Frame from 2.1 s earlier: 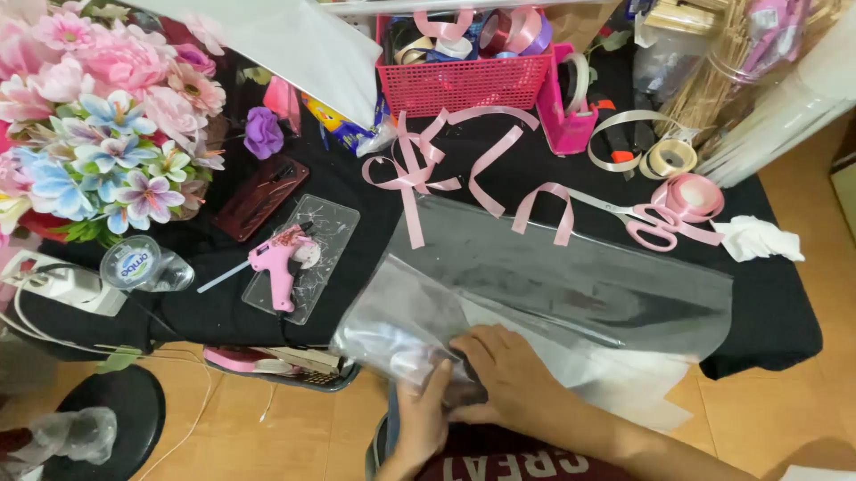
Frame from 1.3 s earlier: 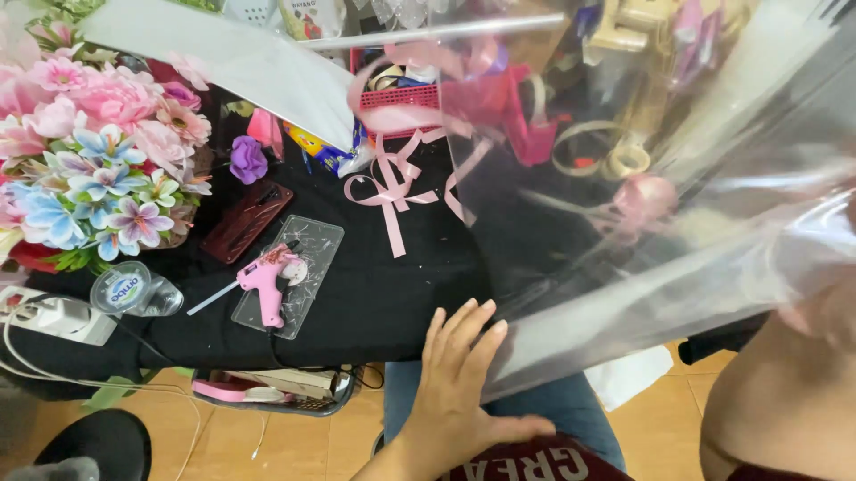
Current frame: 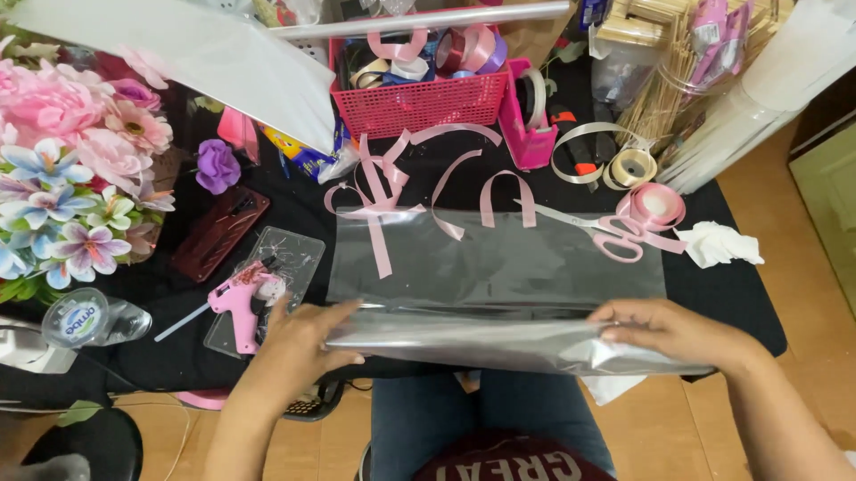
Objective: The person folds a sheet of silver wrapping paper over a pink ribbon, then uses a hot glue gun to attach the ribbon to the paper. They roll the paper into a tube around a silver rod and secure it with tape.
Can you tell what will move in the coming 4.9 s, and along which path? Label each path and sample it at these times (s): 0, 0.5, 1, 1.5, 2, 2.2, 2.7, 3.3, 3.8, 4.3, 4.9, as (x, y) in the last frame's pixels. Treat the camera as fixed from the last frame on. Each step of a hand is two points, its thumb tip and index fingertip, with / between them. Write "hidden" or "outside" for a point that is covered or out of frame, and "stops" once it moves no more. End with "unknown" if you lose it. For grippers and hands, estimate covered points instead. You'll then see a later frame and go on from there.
pink-handled scissors: (591, 228) (591, 228) (589, 226) (585, 228) (628, 164) (624, 197) (534, 315) stops
pink ribbon strip: (437, 191) (437, 191) (437, 191) (437, 191) (437, 191) (437, 191) (437, 191) (437, 176) (474, 244) (468, 231) (468, 236)
left hand: (361, 361)/(361, 301) (491, 358)/(497, 300) (489, 372)/(487, 318) (503, 379)/(495, 308) (511, 385)/(494, 310) (495, 348)/(490, 310) (443, 312)/(464, 275) (414, 186)/(423, 169) (486, 212)/(494, 202) (462, 232)/(467, 220) (431, 250)/(439, 243)
right hand: (604, 335)/(588, 338) (587, 297)/(576, 303) (599, 210)/(589, 204) (573, 228)/(570, 214) (617, 154)/(621, 158) (617, 185)/(591, 173) (523, 327)/(504, 311) (570, 329)/(558, 318) (515, 249)/(537, 217) (485, 252)/(498, 218) (491, 238)/(482, 226)

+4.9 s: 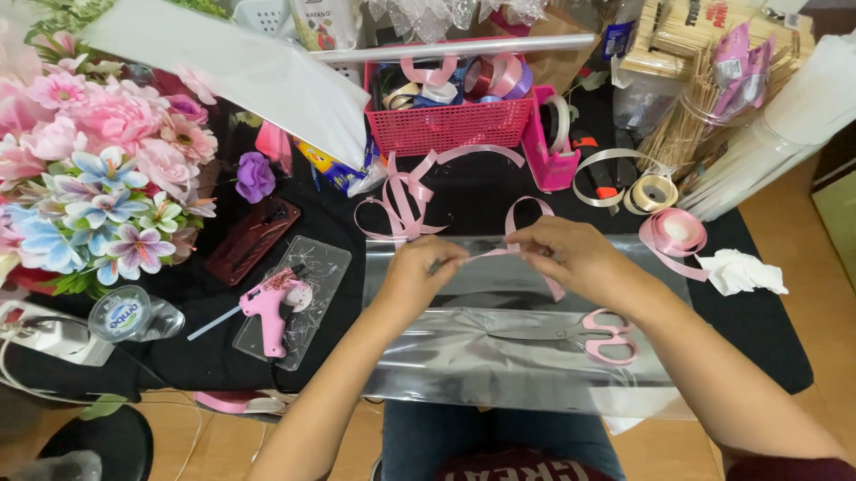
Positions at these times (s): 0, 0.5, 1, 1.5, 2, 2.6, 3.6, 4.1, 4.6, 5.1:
pink ribbon strip: (498, 251) (460, 270) (459, 256) (467, 257) (466, 254) (464, 245) (458, 247) (456, 255) (455, 258) (451, 262)
left hand: (460, 263)/(468, 256) (431, 261)/(435, 264) (446, 261)/(444, 258) (456, 262)/(455, 255) (453, 257)/(453, 239) (450, 270)/(452, 267) (465, 319)/(459, 278) (480, 330)/(460, 280) (454, 312)/(435, 272) (293, 321)/(263, 320)
right hand: (521, 254)/(511, 242) (484, 298)/(497, 280) (479, 276)/(486, 266) (482, 280)/(479, 259) (481, 261)/(470, 241) (472, 254)/(468, 236) (464, 276)/(448, 262) (468, 278)/(452, 259) (469, 288)/(448, 263) (470, 288)/(447, 267)

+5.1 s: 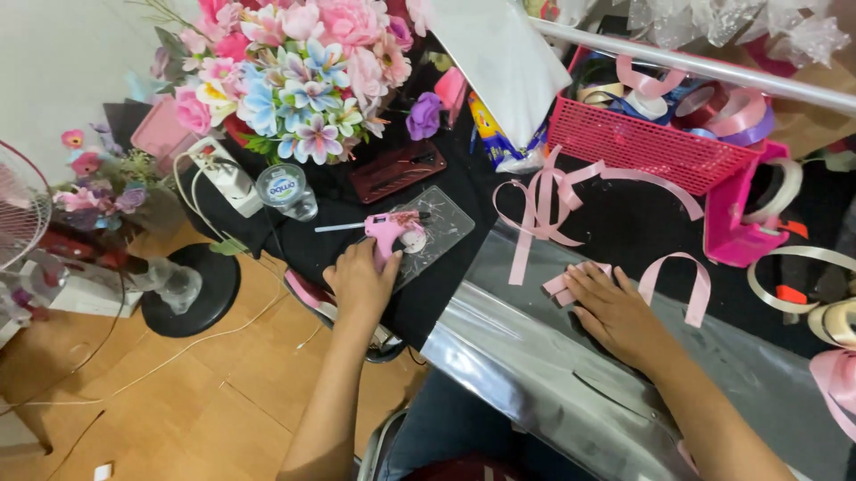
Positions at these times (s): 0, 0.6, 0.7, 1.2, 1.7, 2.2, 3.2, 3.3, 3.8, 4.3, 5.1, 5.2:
pink hot glue gun: (385, 230) (348, 212) (345, 218) (504, 279) (533, 277) (536, 281) (535, 281) (537, 281) (530, 279) (548, 301) stops
left hand: (399, 257)/(375, 243) (383, 237)/(373, 235) (389, 240)/(380, 227) (503, 316)/(507, 304) (542, 302)/(525, 291) (538, 305)/(524, 291) (529, 307)/(519, 285) (528, 307)/(520, 285) (534, 307)/(522, 267) (548, 330)/(535, 285) (550, 332)/(540, 282) (550, 333)/(539, 279)

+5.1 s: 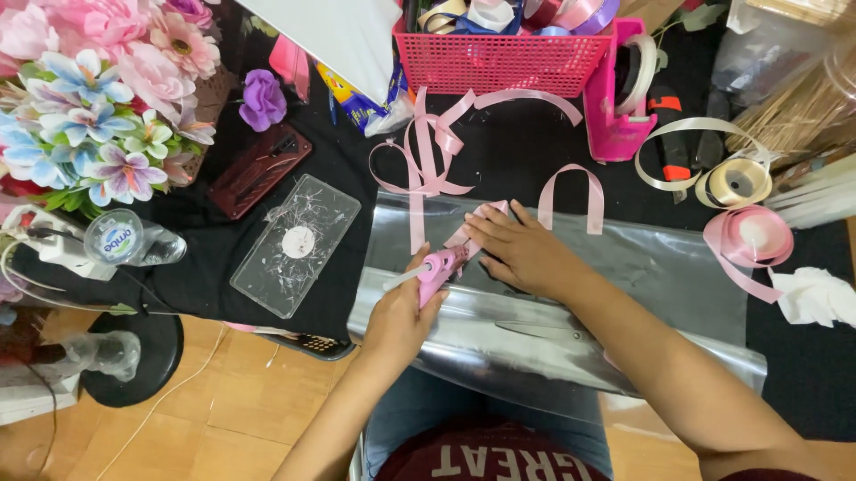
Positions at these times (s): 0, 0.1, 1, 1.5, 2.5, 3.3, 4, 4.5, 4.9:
pink hot glue gun: (437, 269) (438, 266) (438, 264) (449, 255) (263, 262) (274, 236) (271, 244) stops
left hand: (451, 296)/(429, 246) (450, 297)/(428, 244) (445, 295)/(421, 240) (444, 293)/(427, 226) (286, 279)/(280, 268) (292, 257)/(263, 253) (470, 260)/(470, 254) stops
right hand: (479, 261)/(464, 229) (479, 260)/(464, 229) (480, 259)/(464, 229) (479, 259)/(464, 228) (480, 257)/(462, 228) (479, 254)/(464, 223) (481, 252)/(471, 218) (486, 247)/(477, 218) (487, 244)/(482, 229)

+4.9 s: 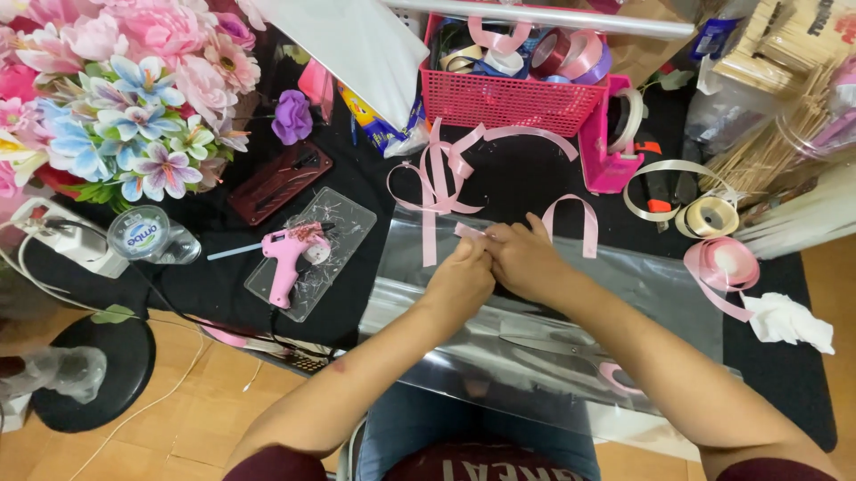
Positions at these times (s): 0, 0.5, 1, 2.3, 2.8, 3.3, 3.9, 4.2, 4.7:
pink ribbon strip: (473, 237) (483, 234) (504, 255) (508, 271) (516, 273) (520, 268) (588, 205) (582, 203) (579, 203)
left hand: (477, 278)/(476, 275) (481, 275)/(482, 271) (473, 286)/(473, 286) (474, 280)/(476, 282) (475, 278)/(475, 284) (487, 272)/(486, 276) (561, 237)/(568, 222) (551, 234)/(551, 210) (544, 230)/(544, 208)
right hand: (491, 262)/(485, 249) (496, 253)/(492, 251) (497, 234)/(490, 242) (514, 260)/(508, 255) (521, 257)/(517, 251) (525, 255)/(522, 249) (605, 234)/(603, 223) (604, 232)/(612, 220) (603, 240)/(601, 230)

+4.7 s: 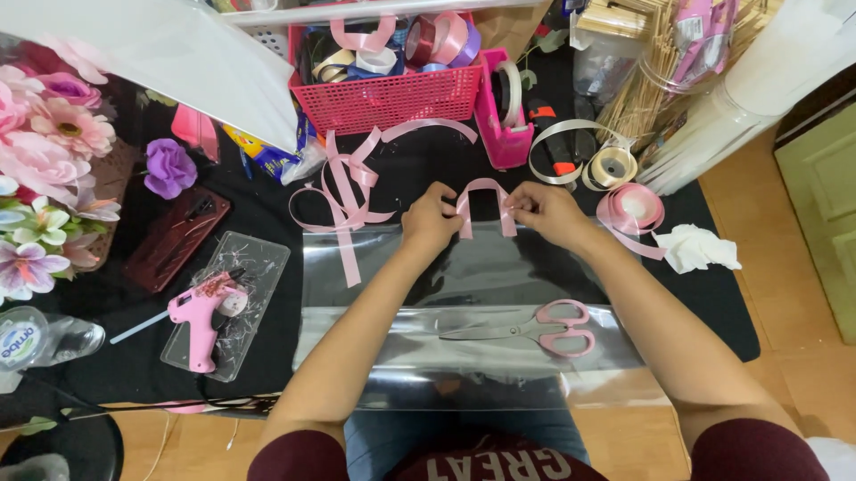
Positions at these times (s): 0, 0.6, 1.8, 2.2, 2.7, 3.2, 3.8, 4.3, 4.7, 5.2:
left hand: (455, 221)/(452, 198) (455, 236)/(454, 222) (476, 266)/(463, 232) (476, 266)/(463, 232) (476, 264)/(461, 232) (475, 264)/(460, 230) (472, 262)/(458, 218) (509, 298)/(508, 245) (501, 281)/(511, 276) (394, 314)/(395, 310)
right hand: (516, 216)/(511, 206) (524, 226)/(516, 213) (533, 252)/(513, 227) (530, 257)/(509, 227) (527, 257)/(509, 236) (529, 253)/(508, 229) (531, 256)/(514, 225) (530, 297)/(512, 282) (511, 320)/(500, 280) (516, 321)/(504, 277)

